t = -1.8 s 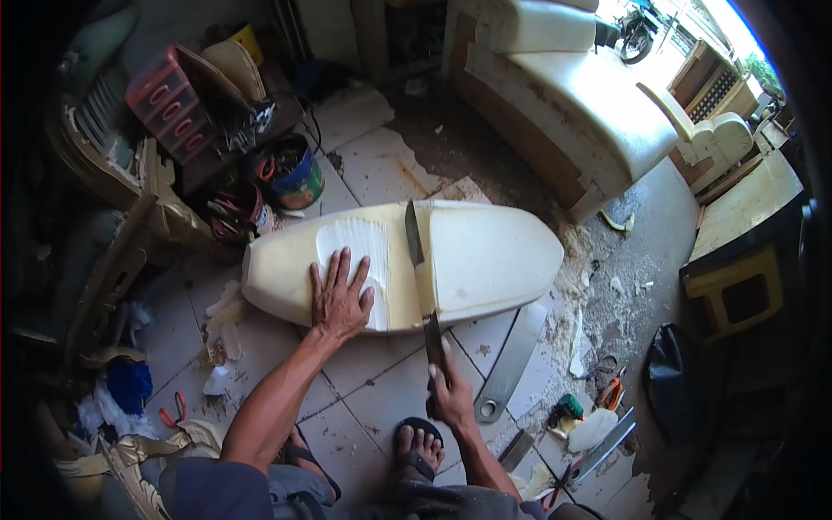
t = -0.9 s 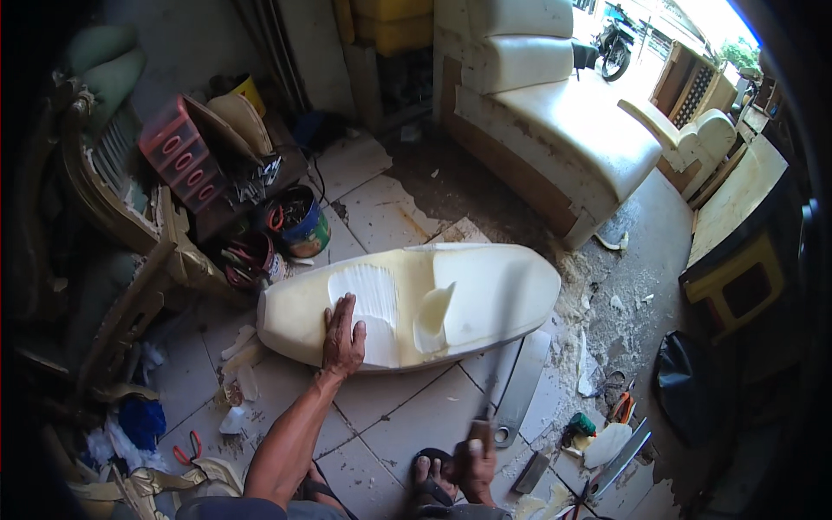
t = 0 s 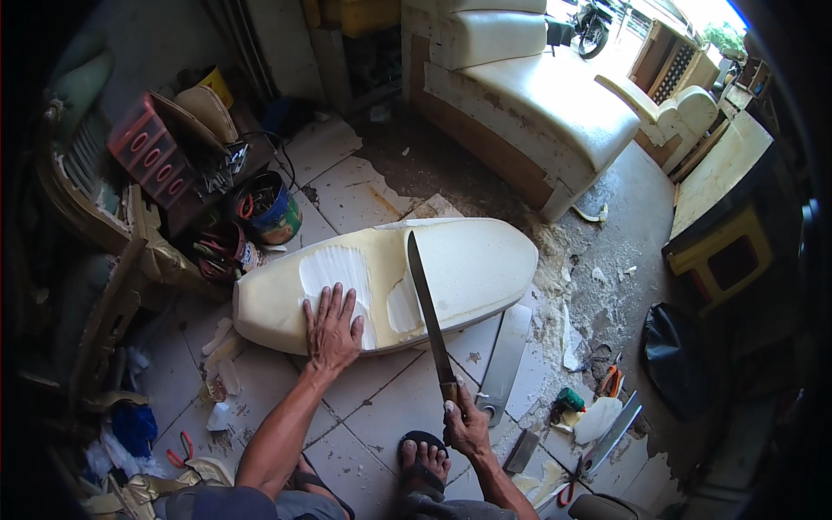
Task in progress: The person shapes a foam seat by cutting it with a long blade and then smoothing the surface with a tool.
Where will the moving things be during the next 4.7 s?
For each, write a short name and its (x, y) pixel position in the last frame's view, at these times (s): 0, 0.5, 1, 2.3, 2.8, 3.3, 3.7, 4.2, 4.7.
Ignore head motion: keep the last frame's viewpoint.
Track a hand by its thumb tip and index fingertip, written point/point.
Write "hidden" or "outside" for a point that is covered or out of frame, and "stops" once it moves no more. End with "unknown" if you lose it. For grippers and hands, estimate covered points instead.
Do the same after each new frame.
long knife with wooden handle: (433, 328) (431, 341) (424, 357) (388, 351) (358, 313) (435, 312) (376, 363) (348, 312) (383, 332)
left hand: (359, 321)/(352, 289) (358, 326)/(351, 294) (363, 322)/(355, 291) (351, 323)/(338, 291) (318, 314)/(301, 284) (262, 296)/(245, 276) (271, 296)/(253, 275) (269, 300)/(260, 280) (268, 296)/(252, 277)
right hand: (447, 406)/(460, 380) (450, 418)/(460, 393) (442, 423)/(452, 397) (406, 416)/(411, 392) (377, 384)/(383, 363) (420, 398)/(437, 373) (390, 429)/(404, 402) (366, 395)/(373, 371) (395, 408)/(408, 385)

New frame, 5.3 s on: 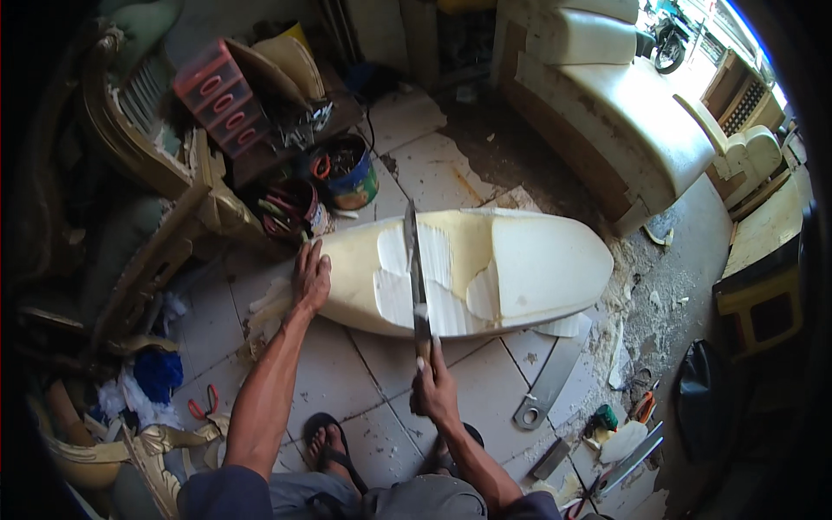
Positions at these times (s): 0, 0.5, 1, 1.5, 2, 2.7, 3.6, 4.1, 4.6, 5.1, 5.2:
cream foam motorcycle seat: (458, 272) (463, 269) (462, 273) (463, 269) (463, 268) (470, 278) (481, 298) (461, 283) (460, 272) (465, 269) (469, 272)
long knife with wooden handle: (419, 290) (403, 279) (389, 292) (555, 356) (550, 324) (575, 258) (646, 355) (650, 289) (618, 339) (547, 340) (545, 331)
left hand: (324, 258)/(319, 240) (338, 264)/(330, 247) (323, 263)/(323, 251) (336, 268)/(320, 250) (433, 294)/(424, 261) (418, 343)/(380, 341) (408, 321)/(422, 316) (371, 320)/(396, 311) (382, 316)/(397, 304) (392, 319)/(367, 307) (424, 311)/(406, 284)
right hand: (420, 365)/(429, 342) (405, 352)/(418, 327) (396, 374)/(410, 340) (503, 432)/(530, 414) (531, 406)/(551, 389) (528, 340)/(540, 328) (588, 394)/(597, 388) (590, 343)/(594, 329) (565, 401)/(575, 391) (520, 411)/(542, 391) (524, 401)/(541, 383)

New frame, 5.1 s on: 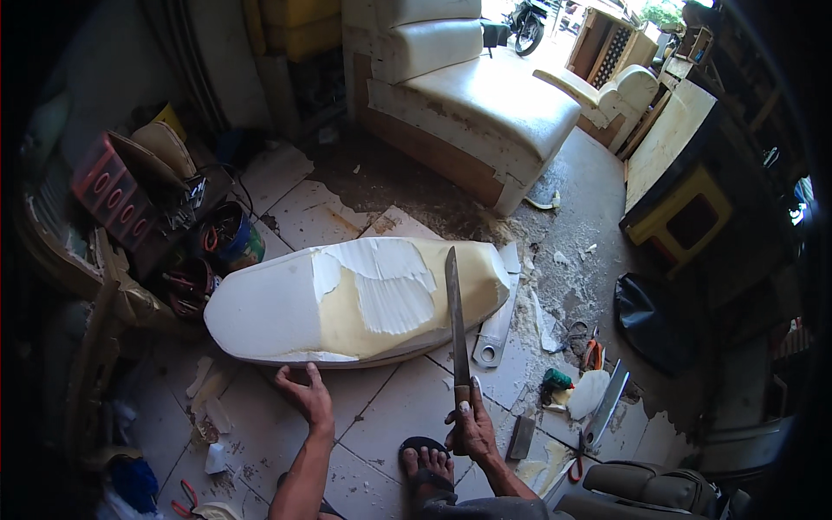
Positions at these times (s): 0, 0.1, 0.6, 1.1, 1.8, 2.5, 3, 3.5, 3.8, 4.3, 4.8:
long knife with wooden handle: (459, 335) (454, 328) (457, 333) (440, 300) (422, 316) (408, 362) (384, 342) (367, 320) (362, 328) (546, 367) (448, 306)
large curved foam slice: hidden hidden hidden hidden hidden hidden hidden (369, 289) (366, 296) (585, 298) (553, 302)
left hand: (311, 367)/(286, 364) (332, 350)/(306, 330) (335, 319)/(320, 288) (339, 322)/(323, 291) (341, 320)/(326, 289) (328, 312)/(316, 287) (319, 307)/(315, 286) (308, 302)/(306, 280) (292, 300)/(294, 281) (369, 335)/(355, 304) (323, 298)/(306, 271)
right hand: (462, 407)/(477, 382) (461, 397)/(473, 376) (463, 398)/(472, 375) (454, 382)/(462, 360) (441, 398)/(446, 377) (422, 418)/(430, 388) (404, 413)/(412, 388) (383, 393)/(394, 367) (380, 401)/(390, 375) (511, 413)/(507, 407) (456, 379)/(469, 353)

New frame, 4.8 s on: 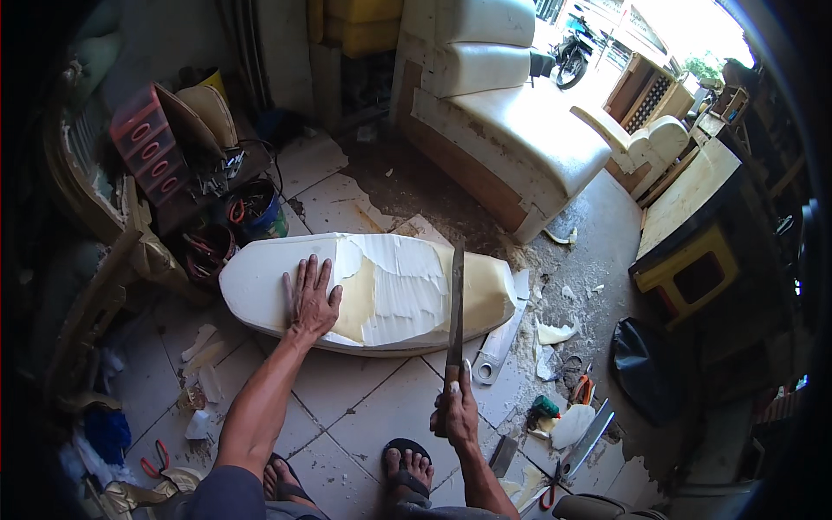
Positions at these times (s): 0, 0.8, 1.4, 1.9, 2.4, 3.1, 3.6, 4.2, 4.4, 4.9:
long knife with wooden handle: (456, 318) (429, 307) (411, 310) (434, 270) (411, 280) (402, 303) (381, 291) (376, 297) (369, 278) (528, 320)
right hand: (452, 389)/(468, 367) (427, 364)/(439, 346) (411, 365)/(421, 345) (415, 338)/(433, 323) (412, 347)/(425, 332) (402, 364)/(415, 343) (389, 358)/(401, 339) (385, 358)/(393, 340) (381, 345)/(388, 328) (485, 369)/(500, 357)

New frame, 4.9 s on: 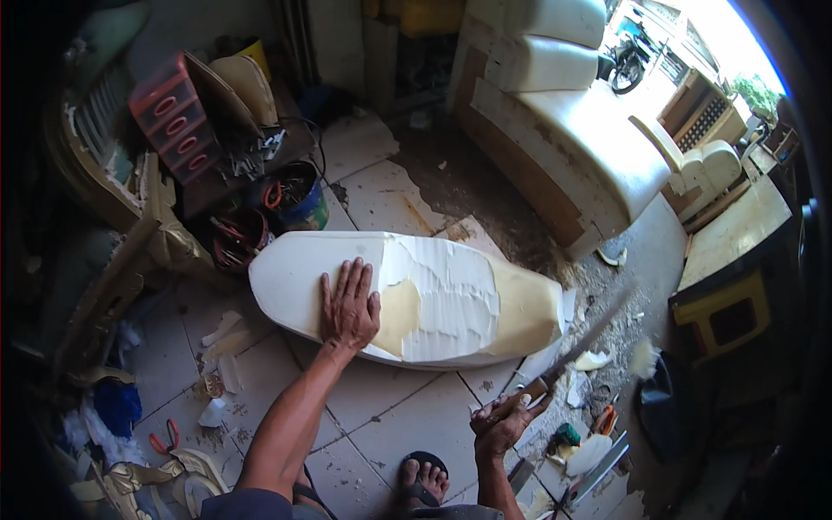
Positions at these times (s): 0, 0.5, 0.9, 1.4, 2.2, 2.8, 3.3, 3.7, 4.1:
long knife with wooden handle: (573, 354) (453, 345) (424, 310) (422, 313) (581, 418) (532, 356) (508, 336) (499, 307) (490, 329)
left hand: (375, 300)/(367, 270) (370, 297)/(365, 268) (369, 301)/(364, 273) (368, 291)/(370, 270) (373, 306)/(365, 277) (353, 314)/(354, 286) (428, 312)/(422, 279) (427, 317)/(422, 283) (428, 319)/(423, 285)
right hand: (522, 399)/(538, 386) (439, 418)/(454, 395) (418, 392)/(432, 370) (417, 388)/(431, 365) (539, 442)/(567, 428) (508, 426)/(524, 403) (499, 414)/(509, 391) (498, 381)/(506, 361) (490, 395)/(497, 376)

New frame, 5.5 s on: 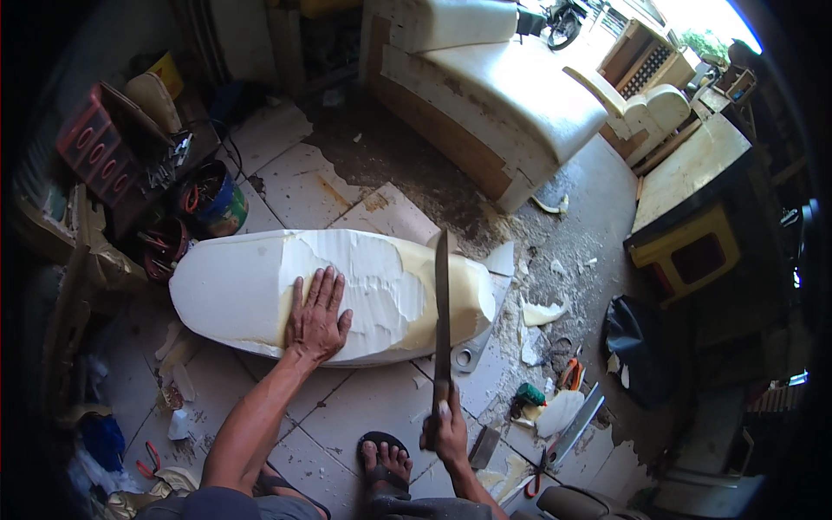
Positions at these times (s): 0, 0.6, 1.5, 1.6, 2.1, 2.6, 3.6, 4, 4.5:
long knife with wooden handle: (442, 328) (433, 333) (410, 332) (398, 304) (394, 319) (528, 305) (420, 296) (407, 270) (398, 312)
left hand: (345, 311)/(338, 274) (351, 312)/(344, 275) (354, 312)/(345, 275) (350, 314)/(341, 277) (341, 303)/(329, 267) (333, 301)/(322, 267) (351, 312)/(344, 279) stops
right hand: (441, 406)/(452, 382) (436, 400)/(446, 375) (418, 404)/(427, 377) (410, 389)/(419, 364) (402, 401)/(410, 375) (465, 384)/(466, 368) (414, 364)/(424, 340) (411, 345)/(422, 323) (411, 378)/(422, 351)

